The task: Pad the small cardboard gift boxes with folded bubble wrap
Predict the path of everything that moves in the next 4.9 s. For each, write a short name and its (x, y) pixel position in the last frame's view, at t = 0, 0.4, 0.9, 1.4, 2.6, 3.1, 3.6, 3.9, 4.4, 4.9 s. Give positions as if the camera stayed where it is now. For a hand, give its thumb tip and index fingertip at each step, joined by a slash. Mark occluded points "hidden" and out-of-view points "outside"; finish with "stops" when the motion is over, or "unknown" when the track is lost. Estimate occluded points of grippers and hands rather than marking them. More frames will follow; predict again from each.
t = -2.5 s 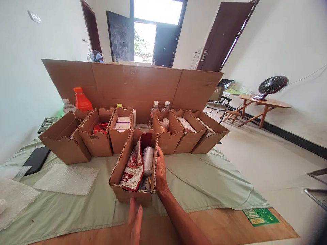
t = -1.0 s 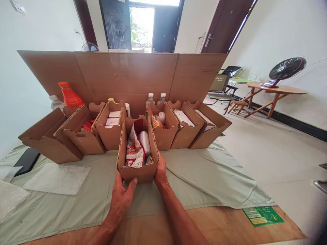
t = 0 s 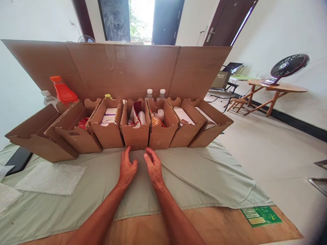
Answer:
cardboard box with white and purple packs: (107, 123) (107, 123) (107, 123) (102, 123) (134, 168) (148, 150) (146, 154) stops
left hand: (135, 158)/(131, 146) (136, 161)/(134, 146) (134, 199)/(142, 187) (110, 169)/(116, 168) (96, 180)/(102, 165) (121, 165)/(124, 158) unknown
right hand: (145, 154)/(144, 149) (143, 154)/(141, 151) (136, 159)/(136, 160) (108, 129)/(107, 120) (156, 184)/(159, 176) (167, 174)/(168, 163) (166, 181)/(168, 168) (168, 204)/(170, 185) (171, 225)/(173, 202) (106, 227)/(98, 222)

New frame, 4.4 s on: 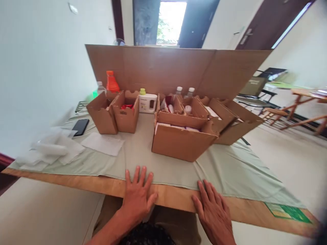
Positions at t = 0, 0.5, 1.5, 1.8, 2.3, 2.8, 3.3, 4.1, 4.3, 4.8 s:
bubble wrap sheet: (103, 144) (103, 144) (103, 144) (151, 180) (159, 182) (162, 179) (163, 179) (157, 180) (160, 178) (165, 197)
left hand: (154, 192)/(153, 174) (154, 200)/(151, 181) (147, 186)/(154, 180) (162, 177)/(167, 174) (160, 178)/(165, 176) (155, 173)/(160, 171) (153, 174)/(158, 158) (137, 185)/(142, 176) (139, 175)/(141, 176) (139, 169)/(138, 171)
right hand: (196, 196)/(197, 181) (148, 180)/(141, 176) (215, 190)/(198, 178) (175, 181)/(168, 174) (191, 171)/(185, 167) (186, 168)/(184, 172) (191, 184)/(187, 182) (192, 192)/(184, 183) (194, 184)/(186, 179) (208, 182)/(203, 182)

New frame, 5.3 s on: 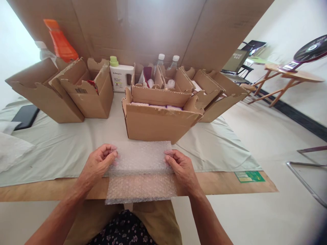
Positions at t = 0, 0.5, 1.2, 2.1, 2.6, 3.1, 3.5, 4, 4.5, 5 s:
bubble wrap sheet: (142, 170) (145, 152) (139, 177) (143, 169) (142, 162) (140, 160) (141, 163) (138, 161) stops
left hand: (118, 153)/(116, 150) (108, 157)/(108, 143) (109, 183)/(116, 182) (111, 177)/(118, 176) (117, 156)/(115, 149) (126, 168)/(132, 166) (121, 169)/(126, 166) (95, 167)/(97, 164) (87, 168)/(91, 164) (86, 169)/(91, 164)
right hand: (167, 156)/(164, 155) (185, 155)/(183, 151) (171, 187)/(165, 183) (171, 183)/(166, 175) (171, 161)/(173, 154) (146, 175)/(139, 167) (185, 171)/(183, 164) (162, 157)/(164, 151) stops

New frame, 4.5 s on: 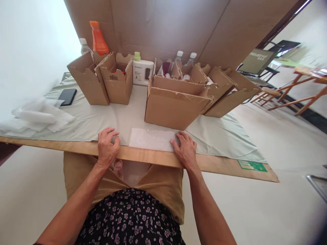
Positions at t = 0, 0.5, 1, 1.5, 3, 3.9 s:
bubble wrap sheet: (152, 140) (152, 140) (152, 140) (152, 140) (159, 136) (160, 141)
left hand: (116, 136)/(119, 135) (115, 137)/(118, 135) (116, 137)/(119, 135) (118, 138)/(120, 135) (146, 135)/(150, 130) (144, 132)/(142, 135)
right hand: (173, 139)/(175, 135) (174, 140)/(174, 135) (174, 140)/(174, 135) (177, 140)/(176, 138) (173, 140)/(169, 132) (183, 140)/(180, 140)

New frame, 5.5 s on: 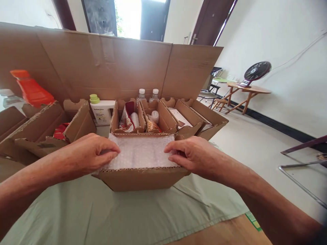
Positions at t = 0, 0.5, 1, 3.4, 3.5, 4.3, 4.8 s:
cardboard box with white and purple packs: (143, 167) (143, 167) (143, 167) (80, 167) (79, 161) (92, 125) (92, 125)
bubble wrap sheet: (142, 151) (143, 153) (142, 155) (99, 117) stops
cardboard box with red packets: (59, 128) (59, 128) (59, 128) (59, 128) (59, 128) (59, 128) (67, 132)
right hand: (174, 153)/(167, 154) (175, 151)/(166, 151) (175, 152)/(168, 152) (113, 170)/(111, 162) (118, 169)/(114, 162) (117, 172)/(111, 165) (49, 147)/(48, 126)

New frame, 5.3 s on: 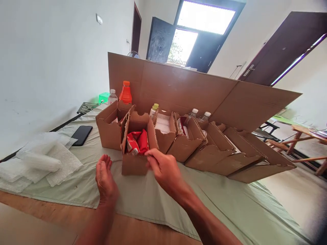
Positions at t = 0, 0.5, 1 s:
cardboard box with red packets: (138, 143) (185, 188) (210, 174)
left hand: (101, 161)/(105, 154) (124, 185)/(127, 173) (165, 180)/(162, 167)
right hand: (150, 157)/(144, 158) (227, 222)/(226, 195) (213, 198)/(211, 186)

